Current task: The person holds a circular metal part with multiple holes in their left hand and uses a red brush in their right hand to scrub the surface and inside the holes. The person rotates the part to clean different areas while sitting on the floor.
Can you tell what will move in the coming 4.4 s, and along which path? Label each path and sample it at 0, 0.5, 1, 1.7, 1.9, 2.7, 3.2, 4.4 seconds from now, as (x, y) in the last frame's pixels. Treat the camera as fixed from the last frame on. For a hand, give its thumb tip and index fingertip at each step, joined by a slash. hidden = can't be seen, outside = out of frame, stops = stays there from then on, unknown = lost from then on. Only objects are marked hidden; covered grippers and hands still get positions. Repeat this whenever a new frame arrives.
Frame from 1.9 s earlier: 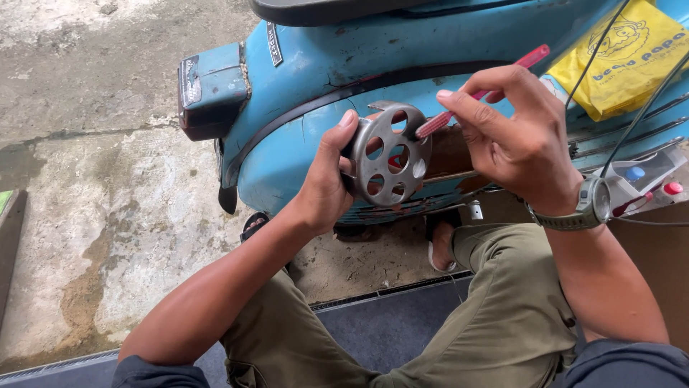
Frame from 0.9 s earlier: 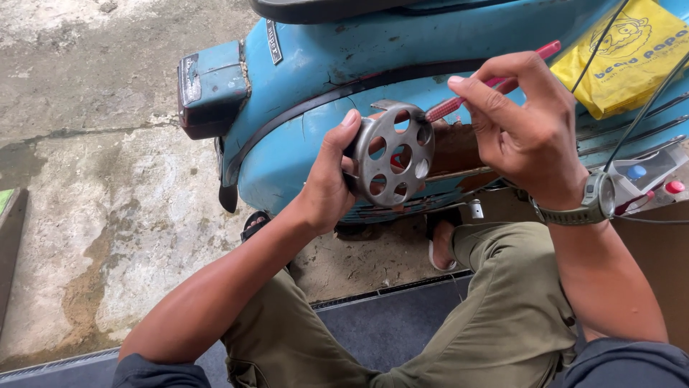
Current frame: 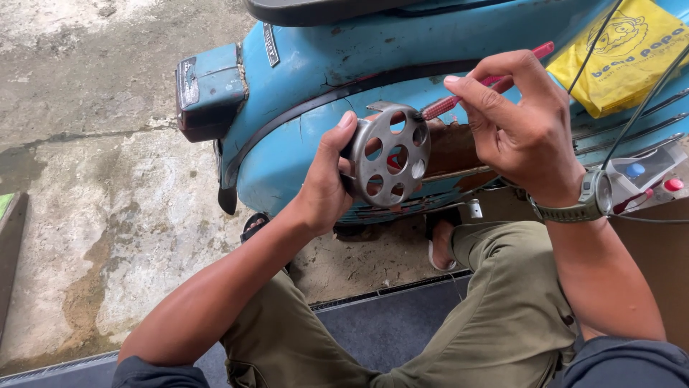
red toothbrush: (484, 81) (484, 81) (485, 81) (485, 80) (484, 81) (489, 77) (482, 82) (468, 97)
right hand: (464, 98)/(446, 82) (464, 98)/(446, 82) (462, 97)/(447, 82) (462, 96)/(446, 82) (462, 96)/(446, 81) (468, 91)/(451, 75) (460, 97)/(445, 79) (456, 112)/(447, 103)

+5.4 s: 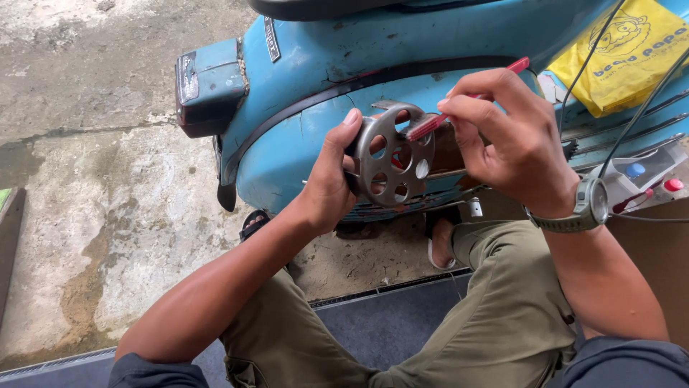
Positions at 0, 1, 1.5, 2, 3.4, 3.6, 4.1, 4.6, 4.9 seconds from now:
red toothbrush: (466, 99) (472, 94) (473, 94) (478, 87) (473, 95) (476, 89) (465, 101) (478, 89) (478, 89)
right hand: (458, 115)/(444, 106) (461, 105)/(452, 98) (461, 107)/(452, 101) (465, 98)/(458, 92) (462, 102)/(453, 95) (464, 97)/(457, 91) (457, 117)/(445, 107) (465, 98)/(456, 92) (465, 99)/(458, 92)

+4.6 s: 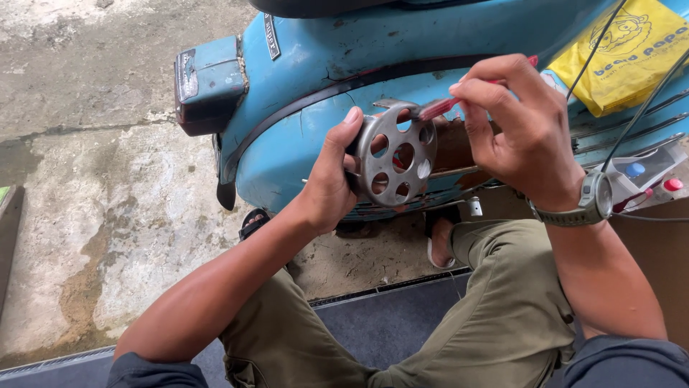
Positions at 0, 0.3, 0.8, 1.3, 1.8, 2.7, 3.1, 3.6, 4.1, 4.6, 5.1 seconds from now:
red toothbrush: (477, 87) (477, 88) (471, 94) (472, 94) (476, 87) (464, 102) (474, 91) (467, 99) (463, 98) (460, 109) (456, 107)
left hand: (347, 114)/(407, 122) (348, 112)/(409, 122) (349, 111)/(412, 116) (349, 113)/(409, 116) (349, 114)/(410, 123) (349, 114)/(412, 113) (351, 112)/(410, 117) (350, 115)/(410, 126) (346, 115)/(410, 116) (345, 115)/(410, 119) (342, 111)/(402, 107)
right hand: (465, 96)/(456, 91) (464, 97)/(457, 91) (460, 105)/(451, 98) (460, 104)/(452, 98) (463, 96)/(454, 91) (455, 116)/(442, 107) (461, 101)/(453, 94) (457, 109)/(443, 105) (453, 110)/(440, 104) (449, 119)/(435, 113) (449, 120)/(432, 111)

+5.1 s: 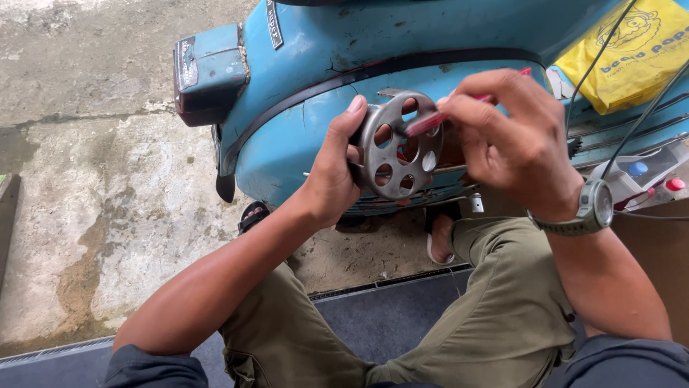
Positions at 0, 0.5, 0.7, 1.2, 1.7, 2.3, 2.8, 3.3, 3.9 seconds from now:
red toothbrush: (467, 101) (466, 102) (465, 104) (468, 99) (459, 104) (457, 101) (473, 78) (465, 85) (450, 96)
left hand: (351, 103)/(411, 101) (344, 102)/(407, 104) (344, 104)/(402, 90) (351, 116)/(406, 85) (347, 106)/(402, 88) (355, 109)/(408, 91) (363, 111)/(409, 82) (358, 110)/(410, 81) (361, 116)/(409, 79)
right hand: (459, 115)/(443, 105) (457, 113)/(444, 108) (459, 115)/(440, 108) (454, 106)/(446, 98) (450, 109)/(438, 103) (444, 111)/(436, 104) (449, 91)/(442, 90) (435, 108)/(431, 102) (425, 117)/(424, 107)

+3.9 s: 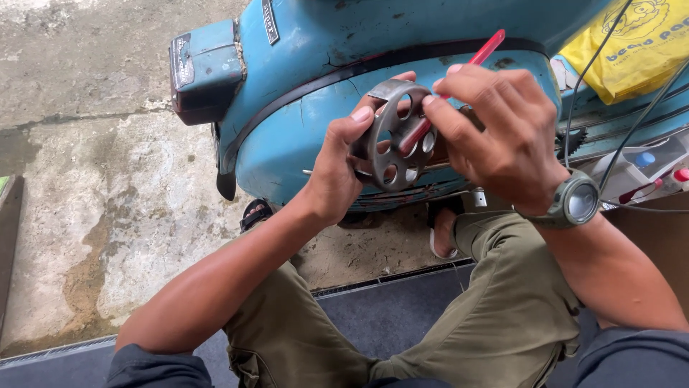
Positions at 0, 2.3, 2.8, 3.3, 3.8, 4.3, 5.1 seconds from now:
round metal clutch basket with holes: (395, 136) (392, 130) (392, 130) (391, 129) (388, 131) (381, 127) (392, 136)
red toothbrush: (451, 92) hidden hidden (483, 1) (478, 51) (469, 99) (465, 93)
left hand: (361, 112)/(409, 74) (356, 113)/(396, 69) (355, 114)/(395, 68) (355, 108)/(396, 65) (352, 110)/(395, 88) (345, 103)/(389, 72) (355, 109)/(407, 82)

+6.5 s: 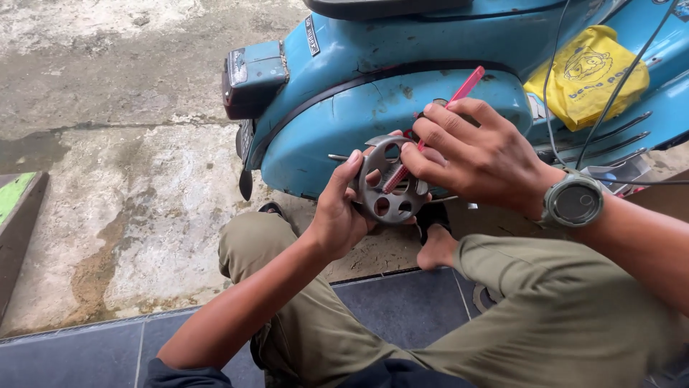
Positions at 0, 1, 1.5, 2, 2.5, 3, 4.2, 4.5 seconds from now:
round metal clutch basket with holes: (392, 181) (417, 220) (434, 228) (438, 223) (430, 200) (436, 184) (435, 213) (437, 214)
red toothbrush: (433, 129) (476, 174) (491, 195) (503, 178) (490, 153) (486, 160) (479, 195) (480, 195)
left hand: (356, 155)/(399, 137) (377, 192)/(427, 184) (415, 188)/(439, 186) (435, 179)/(440, 179) (426, 157)/(434, 158) (425, 142)/(442, 146) (441, 178)/(450, 179) (445, 179)/(454, 181)
right hand: (421, 151)/(412, 144) (451, 194)/(442, 179) (489, 201)/(464, 186) (489, 184)/(474, 169) (480, 159)/(470, 145) (475, 162)/(474, 156) (470, 193)/(469, 184) (473, 194)/(470, 184)

